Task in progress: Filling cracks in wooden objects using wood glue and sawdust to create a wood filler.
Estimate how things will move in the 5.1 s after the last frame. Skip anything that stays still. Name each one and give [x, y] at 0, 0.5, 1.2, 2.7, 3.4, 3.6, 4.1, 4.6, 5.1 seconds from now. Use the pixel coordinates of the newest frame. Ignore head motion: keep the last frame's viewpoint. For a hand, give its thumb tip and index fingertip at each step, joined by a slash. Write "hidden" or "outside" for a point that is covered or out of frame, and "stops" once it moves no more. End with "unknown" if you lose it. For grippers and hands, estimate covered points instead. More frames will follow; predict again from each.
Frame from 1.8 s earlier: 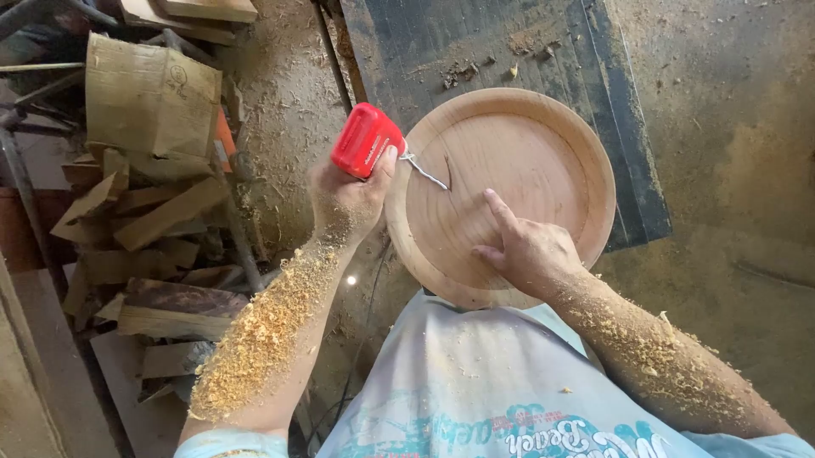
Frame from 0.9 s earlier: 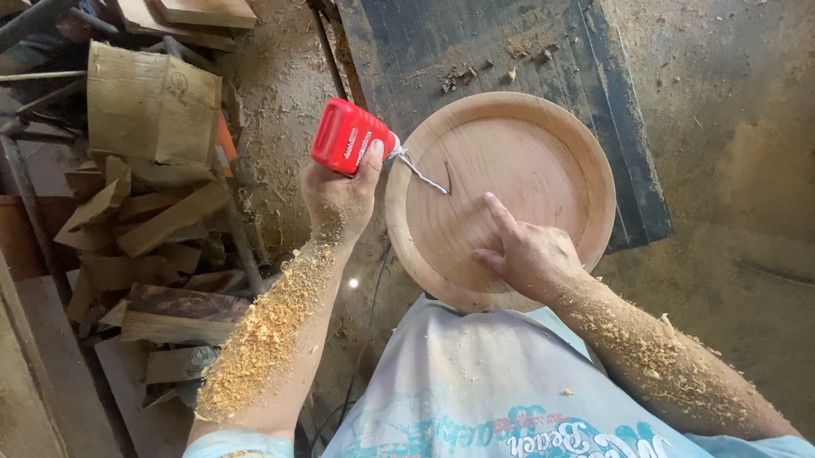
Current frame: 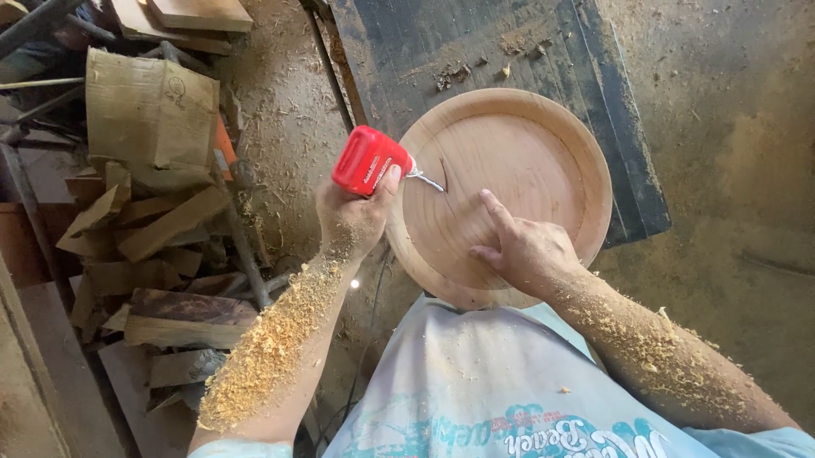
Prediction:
red glue bottle with white nozzle: [373, 163] [393, 174] [375, 180] [333, 180] [288, 287] [263, 307] [247, 349] [391, 392] [740, 333]
left hand: [393, 171]/[382, 167] [414, 189]/[403, 184] [396, 189]/[388, 183] [353, 179]/[337, 173] [292, 282]/[307, 269] [271, 303]/[286, 283] [258, 345]/[274, 317] [407, 359]/[418, 352] [673, 371]/[649, 391]
right hand: [481, 255]/[487, 194] [478, 254]/[486, 194] [476, 256]/[485, 194] [478, 254]/[483, 197] [407, 295]/[400, 265] [367, 335]/[369, 304] [317, 370]/[335, 352] [458, 444]/[492, 366] [750, 324]/[757, 326]

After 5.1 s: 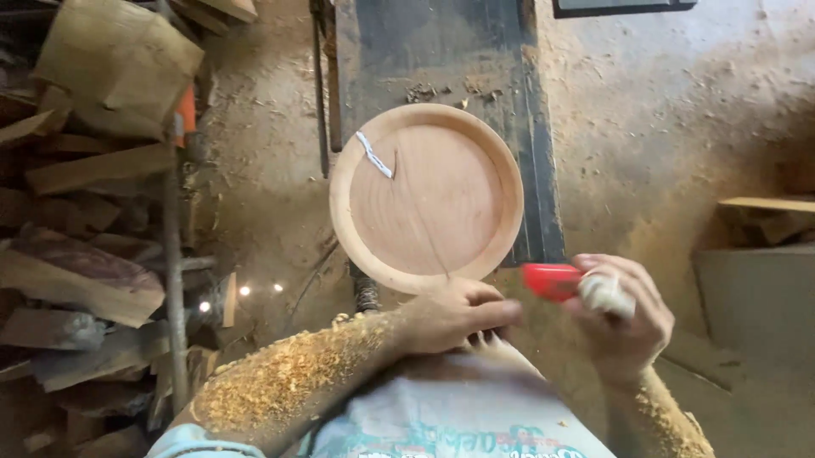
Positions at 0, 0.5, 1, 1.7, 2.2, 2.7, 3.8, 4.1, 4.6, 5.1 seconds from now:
red glue bottle with white nozzle: [569, 284] [549, 221] [554, 230] [544, 232] stops
left hand: [521, 309]/[505, 336] [387, 211]/[372, 169] [384, 210]/[378, 161] [382, 199]/[376, 158] [383, 195]/[377, 157] [366, 176]/[359, 136] [376, 185]/[368, 153] [381, 182]/[371, 148] [393, 202]/[388, 162] [391, 192]/[379, 156]
right hand: [581, 291]/[583, 287] [553, 216]/[563, 213] [542, 229]/[569, 228] [516, 243]/[546, 237] [486, 258]/[487, 252] [464, 243]/[461, 260] [462, 244]/[461, 259] [465, 246]/[463, 263] stops

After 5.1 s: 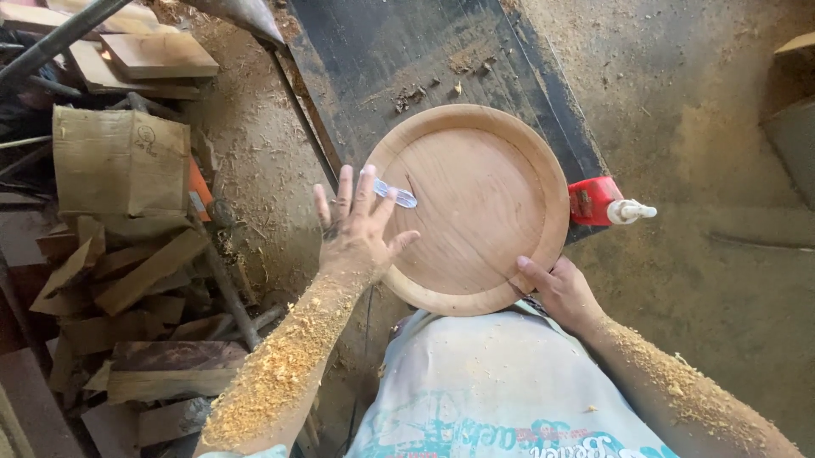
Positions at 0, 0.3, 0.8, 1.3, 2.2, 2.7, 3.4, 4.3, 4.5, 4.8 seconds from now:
left hand: [421, 233]/[393, 195] [428, 223]/[403, 181] [433, 240]/[404, 194] [434, 235]/[411, 190] [425, 241]/[397, 197] [434, 246]/[407, 202] [424, 241]/[399, 202] [411, 222]/[382, 191] [397, 222]/[369, 185] [398, 221]/[370, 187]

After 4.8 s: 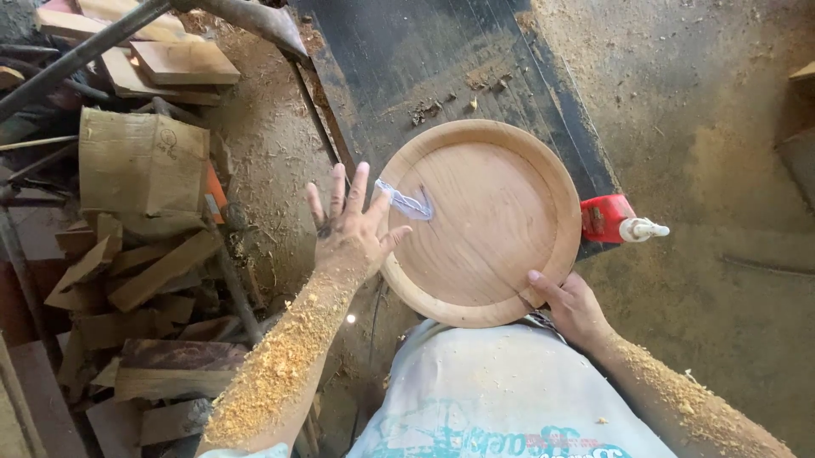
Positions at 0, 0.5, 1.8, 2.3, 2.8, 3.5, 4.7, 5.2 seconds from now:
left hand: [413, 229]/[387, 195] [399, 217]/[374, 182] [459, 255]/[433, 210] [451, 230]/[422, 185] [449, 227]/[420, 186] [449, 239]/[423, 195] [433, 241]/[403, 203] [440, 237]/[408, 196]
right hand: [525, 265]/[531, 287] [528, 267]/[532, 286] [527, 265]/[535, 287] [531, 264]/[535, 283] [527, 271]/[532, 289] [529, 265]/[530, 285] [519, 295]/[521, 297] [520, 293]/[519, 295]

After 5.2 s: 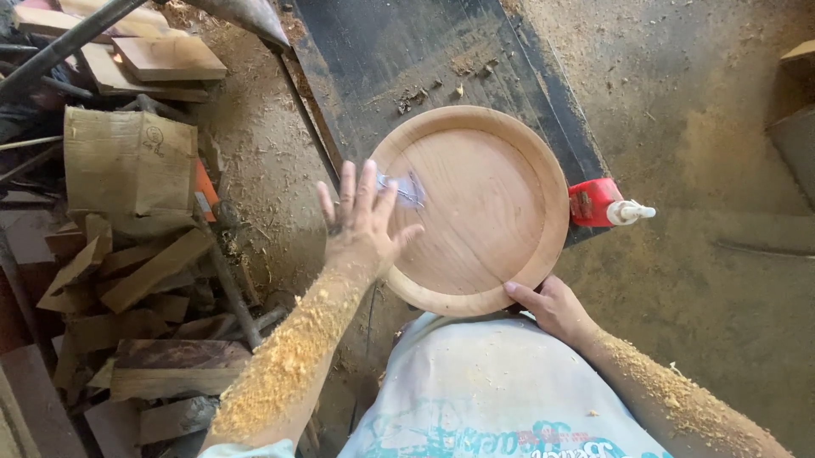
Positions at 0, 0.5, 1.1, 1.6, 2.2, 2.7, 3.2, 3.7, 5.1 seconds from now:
left hand: [424, 227]/[392, 186] [427, 246]/[399, 215] [439, 242]/[407, 195] [447, 244]/[419, 191] [437, 237]/[410, 190] [423, 215]/[387, 175] [414, 225]/[383, 199] [427, 213]/[393, 167] [442, 236]/[414, 187]
right hand: [507, 281]/[507, 283] [509, 281]/[508, 286] [506, 282]/[508, 292] [504, 284]/[506, 292] [503, 285]/[506, 295] [501, 285]/[505, 294] [499, 290]/[503, 297] stops

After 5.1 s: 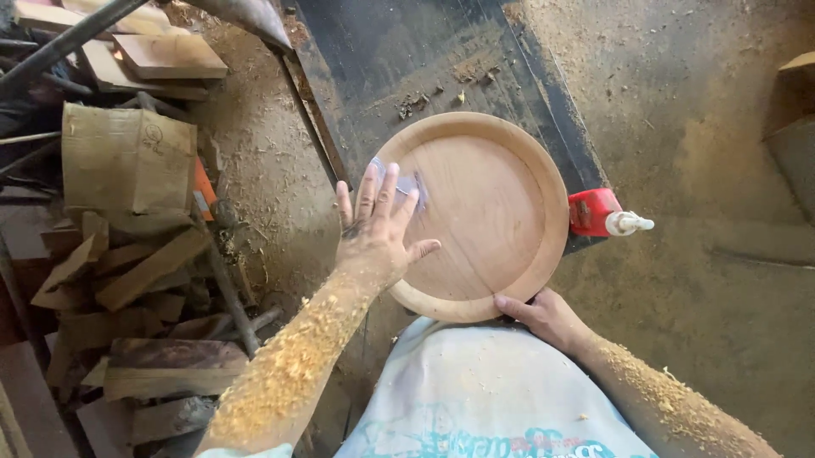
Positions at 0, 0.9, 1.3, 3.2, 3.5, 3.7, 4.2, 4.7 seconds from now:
round wooden plate: [463, 216] [461, 220] [461, 219] [341, 267] [258, 325] [200, 365] [107, 430] outside
left hand: [441, 245]/[414, 195] [399, 212]/[359, 164] [410, 228]/[375, 183] [270, 344]/[289, 253] [274, 402]/[277, 337] [267, 454]/[274, 413] outside outside

